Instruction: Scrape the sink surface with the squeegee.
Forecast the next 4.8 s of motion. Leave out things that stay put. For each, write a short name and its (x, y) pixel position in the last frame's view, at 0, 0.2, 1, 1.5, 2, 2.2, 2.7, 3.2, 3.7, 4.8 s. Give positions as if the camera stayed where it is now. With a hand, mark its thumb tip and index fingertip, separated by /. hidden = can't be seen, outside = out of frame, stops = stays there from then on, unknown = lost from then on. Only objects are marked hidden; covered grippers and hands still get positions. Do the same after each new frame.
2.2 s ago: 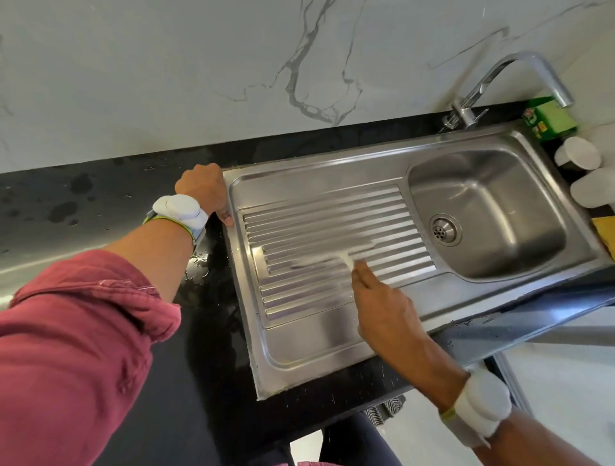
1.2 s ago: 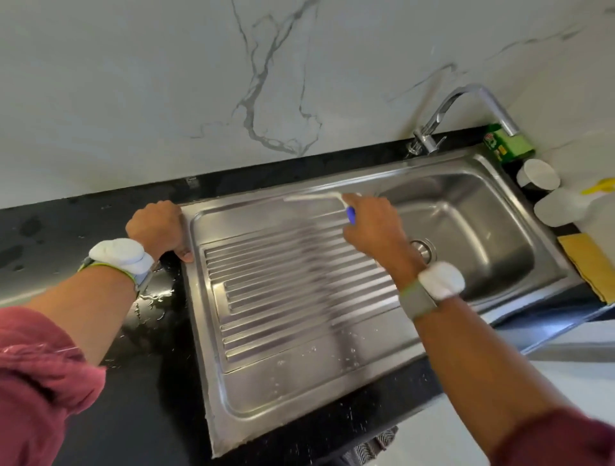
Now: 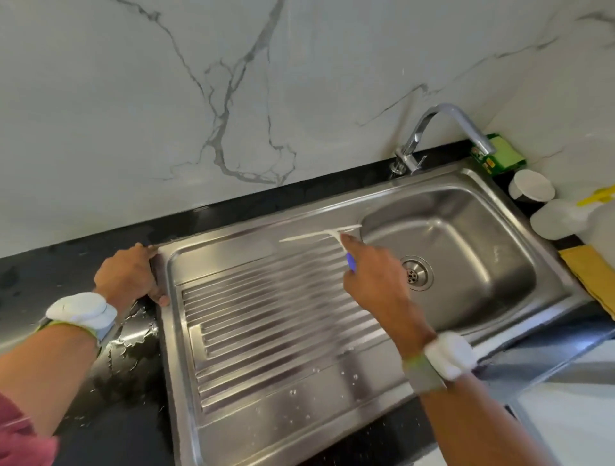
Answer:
white squeegee with blue grip: (336, 235) (320, 232) (389, 365) (253, 258) (283, 409) (284, 450) (238, 271) (240, 429) (126, 239) outside
left hand: (169, 308)/(151, 256) (173, 307)/(158, 251) (169, 305)/(151, 262) (171, 309)/(154, 259) (167, 309)/(143, 268) (167, 312)/(142, 271) (166, 306)/(143, 264) (168, 303)/(146, 259) (42, 407)/(48, 387) outside
right hand: (356, 270)/(342, 233) (343, 262)/(329, 233) (435, 423)/(397, 358) (273, 283)/(267, 271) outside/(291, 400) outside/(293, 431) (251, 305)/(248, 264) outside/(244, 411) (128, 260)/(140, 247) outside

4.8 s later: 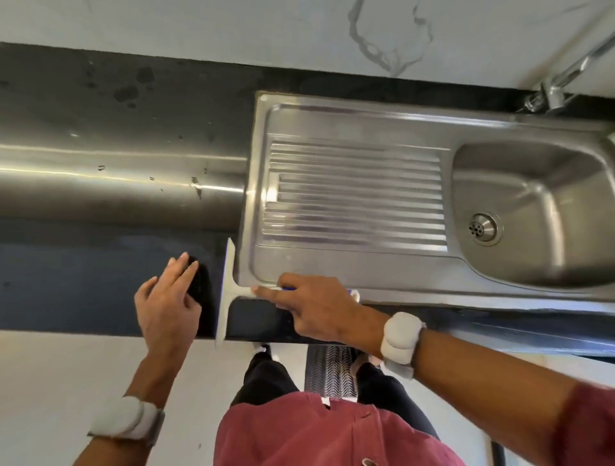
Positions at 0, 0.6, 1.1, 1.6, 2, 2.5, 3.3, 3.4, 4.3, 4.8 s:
white squeegee with blue grip: (240, 291) (584, 311) (527, 232) (295, 217) (438, 235) (532, 214) (365, 213) (425, 218) (277, 179) (271, 155)
left hand: (182, 299)/(190, 266) (360, 338)/(374, 312) (291, 331)/(294, 297) (234, 280)/(227, 246) (247, 276)/(229, 249) (252, 275)/(231, 250) (240, 221)/(226, 203) (239, 221)/(225, 202) (230, 217)/(225, 201) (233, 216)/(227, 200)
right hand: (295, 309)/(259, 289) (597, 286)/(576, 297) (553, 238)/(530, 222) (324, 226)/(303, 208) (480, 230)/(445, 222) (569, 209)/(532, 198) (420, 221)/(387, 206) (479, 226)/(441, 211) (308, 177)/(290, 172) (295, 153)/(277, 146)

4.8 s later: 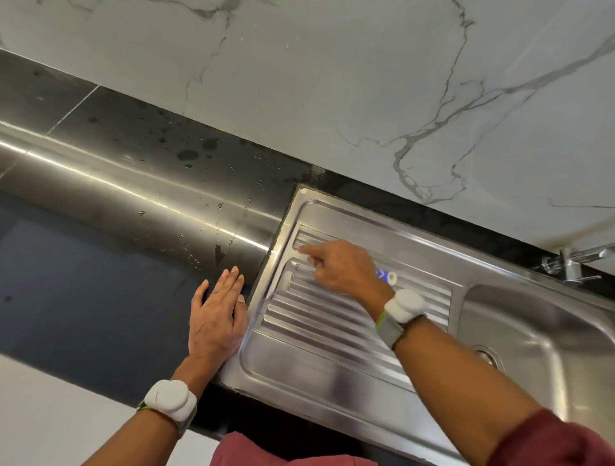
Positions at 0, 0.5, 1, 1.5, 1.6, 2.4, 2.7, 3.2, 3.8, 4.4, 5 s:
white squeegee with blue grip: (293, 254) (296, 190) (182, 142) (270, 208) (223, 207) (509, 463) (484, 430) outside (492, 308) (428, 306) (420, 414)
left hand: (239, 298)/(239, 277) (227, 297)/(229, 277) (199, 300)/(176, 272) (191, 301)/(149, 278) (191, 303)/(147, 280) (271, 360)/(267, 310) (309, 382)/(304, 335) (313, 374)/(295, 333) (286, 302)/(279, 258) (289, 273)/(286, 235) (290, 272)/(286, 236)
right hand: (315, 259)/(300, 246) (312, 208)/(300, 180) (195, 156)/(197, 153) (285, 224)/(272, 206) (245, 217)/(235, 200) outside/(513, 436) (512, 457)/(484, 424) outside (483, 349)/(486, 321) (436, 354)/(433, 323) outside/(431, 422)

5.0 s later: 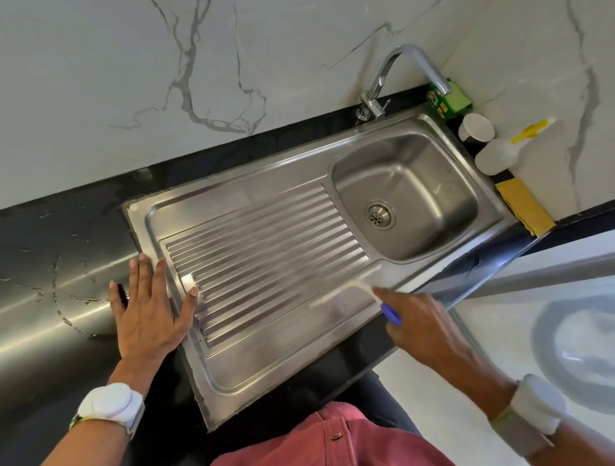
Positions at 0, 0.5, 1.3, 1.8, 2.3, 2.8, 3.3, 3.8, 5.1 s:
white squeegee with blue grip: (363, 285) (264, 203) (313, 293) (231, 221) (272, 336) (242, 196) (278, 317) (233, 315) (411, 313)
left hand: (191, 286)/(157, 260) (185, 288)/(155, 263) (180, 289)/(154, 264) (177, 288)/(152, 264) (172, 291)/(146, 265) (169, 290)/(142, 265) (170, 292)/(145, 266) (166, 345)/(135, 323) (300, 375)/(257, 370)
right hand: (393, 318)/(372, 283) (285, 223)/(279, 209) (337, 321)/(323, 293) (244, 243)/(240, 232) (307, 399)/(279, 337) (260, 227)/(255, 198) (309, 370)/(283, 315) (253, 318)/(238, 306) (438, 277)/(419, 293)

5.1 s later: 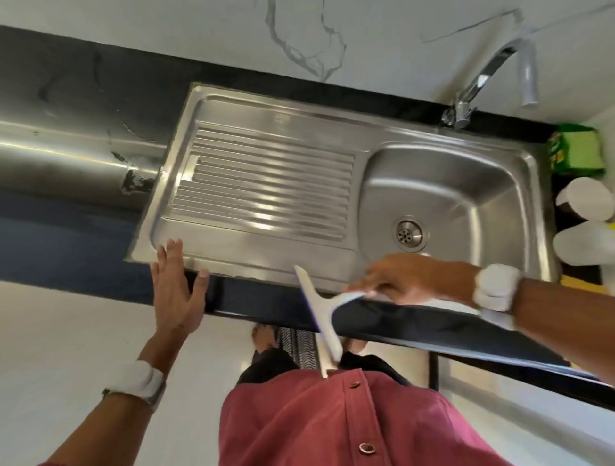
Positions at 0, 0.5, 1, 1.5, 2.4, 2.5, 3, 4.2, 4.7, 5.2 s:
white squeegee with blue grip: (336, 302) (456, 232) (383, 146) (315, 205) (183, 56) (222, 71) (407, 104) (500, 240) (478, 279) (533, 289)
left hand: (205, 268)/(182, 241) (266, 270)/(235, 243) (233, 234)/(215, 205) (196, 177)/(188, 145) (179, 152)/(181, 143) (178, 152)/(181, 145) (182, 159)/(182, 145) (285, 233)/(286, 206) (335, 238)/(333, 191) (337, 238)/(334, 195)
right hand: (388, 291)/(358, 291) (483, 220)/(452, 224) (384, 165)/(382, 144) (325, 234)/(339, 194) (224, 75)/(202, 58) (260, 84)/(237, 64) (402, 138)/(412, 118) (523, 229)/(495, 226) (528, 289)/(497, 277) (565, 258)/(546, 263)

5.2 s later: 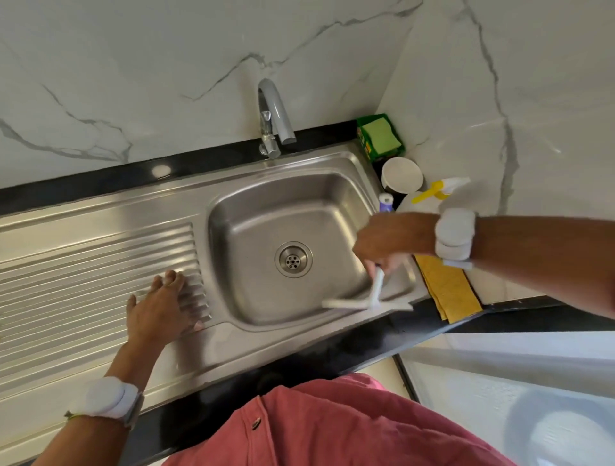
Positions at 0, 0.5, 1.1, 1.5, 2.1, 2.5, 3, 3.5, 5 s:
white squeegee with blue grip: (375, 291) (320, 226) (274, 265) (259, 240) (305, 261) (320, 254) (320, 269) (279, 247) (314, 223)
left hand: (198, 319)/(179, 275) (197, 288)/(173, 239) (186, 277)/(173, 232) (192, 282)/(181, 235) (195, 276)/(179, 239) (186, 285)/(175, 236) (191, 288)/(172, 230) (193, 288)/(172, 228) (195, 283)/(170, 230)
right hand: (384, 253)/(376, 262) (328, 245)/(328, 230) (296, 270)/(286, 265) (286, 232)/(272, 234) (291, 271)/(285, 273) (336, 240)/(329, 239) (323, 246)/(323, 248) (294, 237)/(293, 237) (314, 242)/(317, 248)

